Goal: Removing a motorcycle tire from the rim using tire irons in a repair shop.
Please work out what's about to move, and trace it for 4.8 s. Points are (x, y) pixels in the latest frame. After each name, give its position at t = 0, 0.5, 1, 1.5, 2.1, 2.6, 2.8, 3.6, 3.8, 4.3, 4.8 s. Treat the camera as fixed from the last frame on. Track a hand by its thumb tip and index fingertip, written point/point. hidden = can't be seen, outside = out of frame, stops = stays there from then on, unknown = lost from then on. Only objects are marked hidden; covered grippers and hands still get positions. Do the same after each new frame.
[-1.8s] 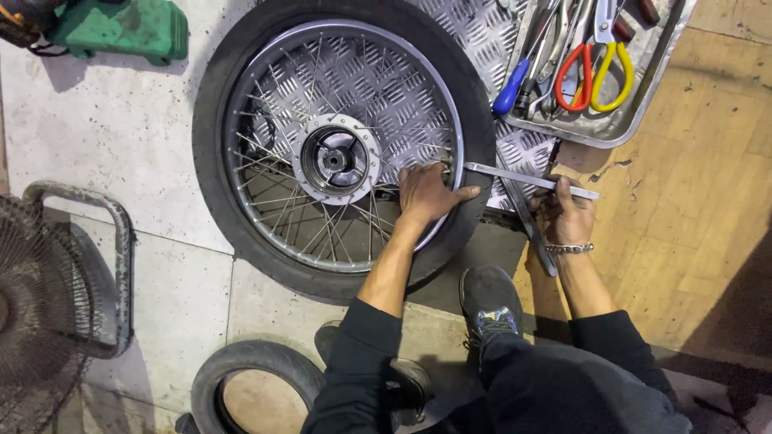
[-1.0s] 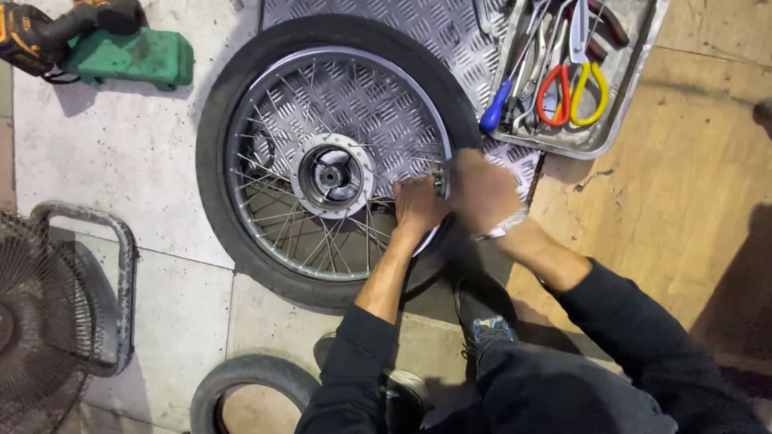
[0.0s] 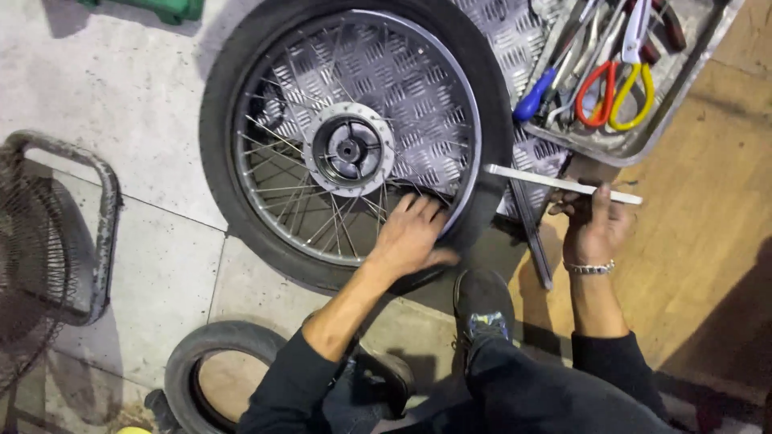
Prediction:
spoked motorcycle wheel with black tire: (352, 143) (353, 141) (353, 136) (351, 147) (353, 146) (353, 148) (354, 151) (357, 166) (358, 163) (364, 168) (370, 152)
flat steel tire iron: (562, 184) (541, 179) (426, 164) (575, 162) (597, 196) (577, 215) stops
left hand: (451, 260)/(444, 210) (488, 196)/(459, 172) (454, 165)/(450, 168) (487, 231)/(455, 187) (498, 224)/(464, 194) (460, 241)/(452, 223) (456, 247)/(452, 240) (460, 269)/(434, 229) (427, 294)/(419, 249) (372, 323)/(381, 282) (381, 314)/(380, 269)
right hand: (602, 183)/(588, 184) (567, 178)/(565, 181) (414, 180)/(421, 165) (604, 166)/(587, 161) (634, 202)/(613, 201) (550, 239)/(554, 232) (483, 248)/(466, 220) (472, 255)/(441, 226) (477, 258)/(452, 237) (449, 260)/(452, 267) (419, 283)/(416, 274)

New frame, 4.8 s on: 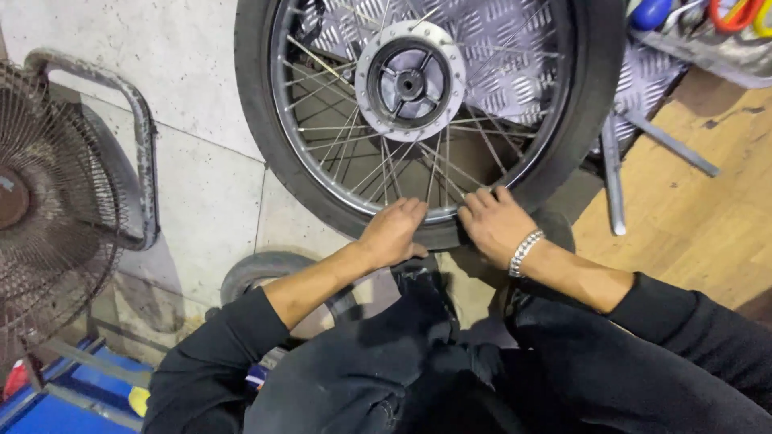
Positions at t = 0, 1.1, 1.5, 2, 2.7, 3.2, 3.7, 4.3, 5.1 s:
spoked motorcycle wheel with black tire: (419, 72) (420, 73) (416, 86) stops
left hand: (425, 256)/(425, 210) (435, 205)/(430, 196) (431, 204)/(427, 200) (437, 219)/(439, 189) (436, 219)/(438, 187) (439, 220)/(432, 193) (421, 213)/(426, 201) (435, 217)/(428, 197) (434, 204)/(417, 197)
right hand: (468, 226)/(465, 217) (466, 258)/(445, 210) (458, 250)/(450, 216) (453, 252)/(449, 216) stops

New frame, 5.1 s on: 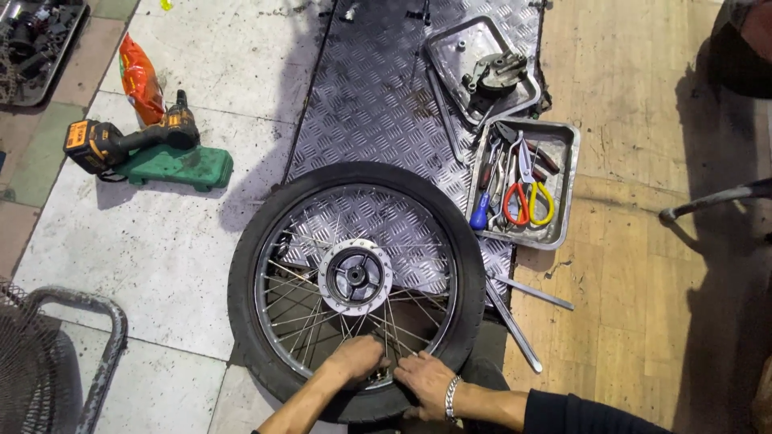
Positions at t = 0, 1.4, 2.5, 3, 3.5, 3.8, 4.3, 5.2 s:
left hand: (385, 372)/(370, 368) (370, 375)/(363, 379) (371, 371)/(370, 373) (382, 371)/(371, 368) (376, 378)/(374, 370) (375, 378)/(375, 368) (383, 386)/(370, 370) (372, 378)/(369, 372)

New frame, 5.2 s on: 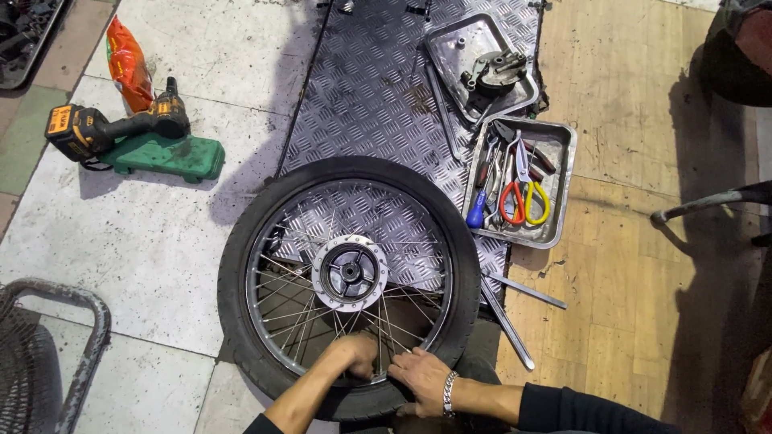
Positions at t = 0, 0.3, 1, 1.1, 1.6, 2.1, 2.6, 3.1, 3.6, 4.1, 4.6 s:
left hand: (364, 374)/(360, 368) (373, 377)/(362, 364) (379, 380)/(360, 368) (377, 380)/(361, 365) (365, 369)/(360, 365) stops

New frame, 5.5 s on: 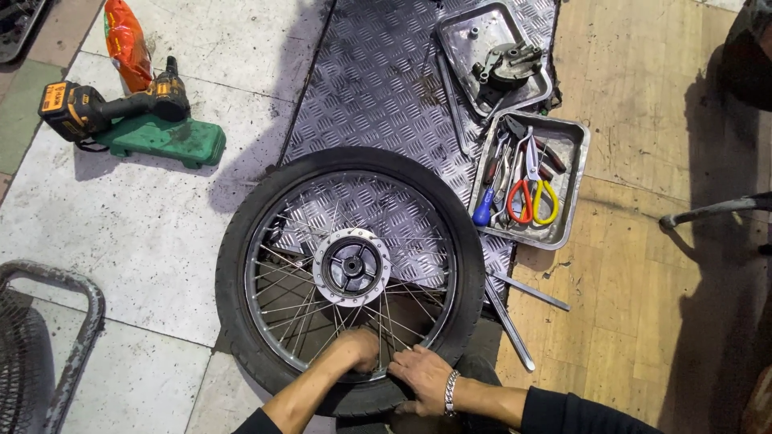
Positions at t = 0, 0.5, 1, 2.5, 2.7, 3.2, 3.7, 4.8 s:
spoked motorcycle wheel with black tire: (350, 271) (351, 271) (350, 271) (351, 271) (351, 271) (348, 248) (350, 232) (368, 264)
left hand: (360, 358)/(358, 364) (364, 360)/(362, 358) (363, 359)/(362, 362) (358, 355)/(363, 365) (365, 353)/(367, 364) (308, 326)/(308, 323) (287, 376)/(282, 386) (406, 407)/(391, 349)
right hand: (398, 410)/(394, 373) (398, 411)/(393, 371) (399, 409)/(395, 373) (398, 410)/(395, 372) (398, 410)/(396, 372) (409, 367)/(399, 342) (411, 367)/(402, 333) (440, 398)/(416, 372)

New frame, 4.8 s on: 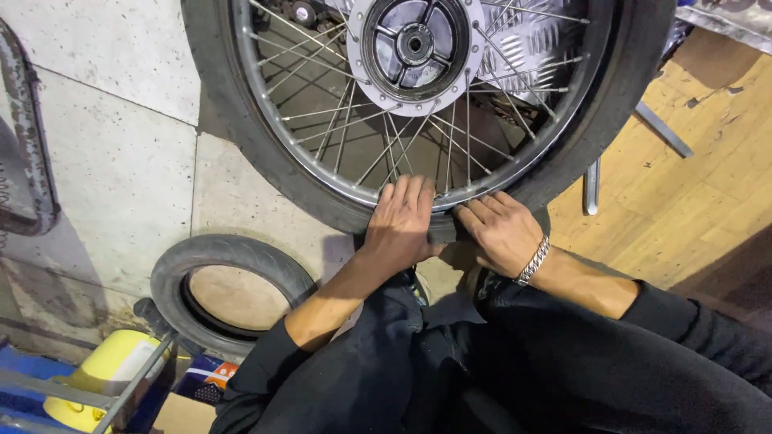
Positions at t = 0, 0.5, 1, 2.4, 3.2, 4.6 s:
spoked motorcycle wheel with black tire: (421, 42) (425, 52) (429, 56) (445, 131) (449, 138) (450, 129)
left hand: (437, 242)/(434, 182) (443, 249)/(436, 205) (431, 243)/(431, 229) (445, 339)/(439, 306) (445, 326)/(444, 291) (452, 295)/(464, 271)
right hand: (479, 243)/(460, 213) (482, 235)/(465, 218) (476, 240)/(459, 225) (471, 351)/(467, 311) (480, 321)/(482, 305) (491, 326)/(497, 312)

